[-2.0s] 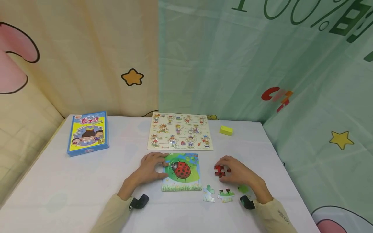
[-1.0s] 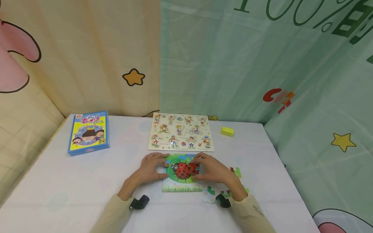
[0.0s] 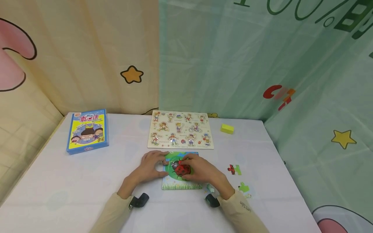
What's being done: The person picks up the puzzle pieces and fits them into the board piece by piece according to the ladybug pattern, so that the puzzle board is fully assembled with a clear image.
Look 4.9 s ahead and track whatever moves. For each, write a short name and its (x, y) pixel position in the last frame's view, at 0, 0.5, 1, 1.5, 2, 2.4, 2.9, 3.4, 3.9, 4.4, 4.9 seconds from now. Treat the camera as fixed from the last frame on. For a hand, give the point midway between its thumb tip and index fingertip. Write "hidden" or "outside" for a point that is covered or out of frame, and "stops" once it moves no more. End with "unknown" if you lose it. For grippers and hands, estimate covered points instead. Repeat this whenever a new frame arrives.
red and green puzzle piece: (235, 170) (235, 170) (235, 170) (235, 170) (235, 170) (235, 170) (235, 170) (234, 170) (234, 171) (233, 171) (222, 168)
right hand: (180, 172) (179, 173) (179, 173) (179, 173) (184, 170) (200, 169) (220, 170) (231, 172) (231, 173) (231, 174) (220, 170)

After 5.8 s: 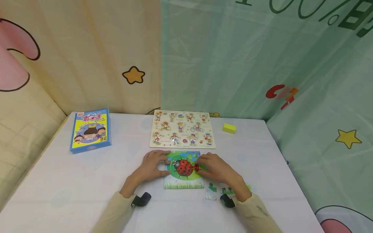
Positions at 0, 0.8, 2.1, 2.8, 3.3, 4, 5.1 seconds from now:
pale blue and green corner puzzle piece: (211, 192) (211, 192) (211, 192) (211, 192) (211, 192) (208, 191) (180, 178)
right hand: (196, 171) (190, 170) (196, 171) (207, 193) (207, 194) (203, 193) (176, 181)

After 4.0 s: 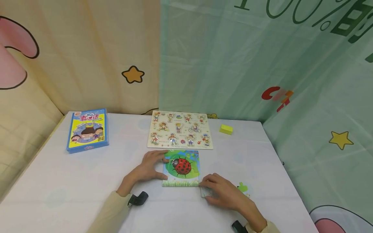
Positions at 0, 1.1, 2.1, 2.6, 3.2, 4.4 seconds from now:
pale blue and green corner puzzle piece: (206, 191) (178, 178) (173, 179) stops
right hand: (201, 193) (174, 181) (168, 182) stops

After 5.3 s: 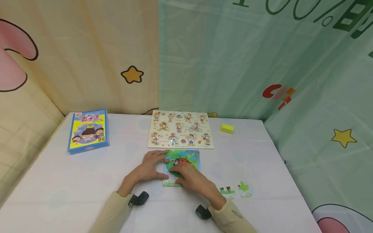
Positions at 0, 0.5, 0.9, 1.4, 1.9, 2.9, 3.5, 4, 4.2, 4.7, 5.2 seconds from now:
puzzle piece with ladybug legs: hidden hidden hidden (224, 189) (226, 191) (224, 189) (209, 184) (193, 178) (188, 177) (184, 177) (183, 178)
right hand: (171, 178) (171, 176) (180, 177) (212, 186) (222, 191) (219, 192) (206, 187) (191, 181) (187, 180) (182, 180) (180, 181)

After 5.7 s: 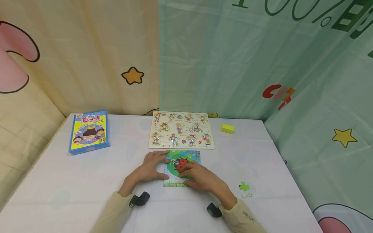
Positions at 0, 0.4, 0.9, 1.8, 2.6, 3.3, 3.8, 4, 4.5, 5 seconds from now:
lime green and white corner puzzle piece: (245, 189) (245, 189) (245, 189) (245, 189) (245, 189) (245, 189) (245, 188) (245, 188) (243, 187) (227, 180)
right hand: (180, 182) (180, 182) (180, 181) (185, 180) (233, 187) (246, 189) (246, 191) (246, 192) (244, 191) (228, 184)

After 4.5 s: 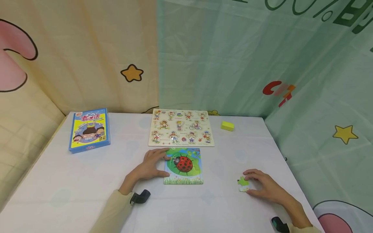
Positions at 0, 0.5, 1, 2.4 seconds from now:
lime green and white corner puzzle piece: (244, 184) (227, 178) (209, 173) (196, 174)
right hand: (244, 188) (228, 182) (211, 177) (195, 179)

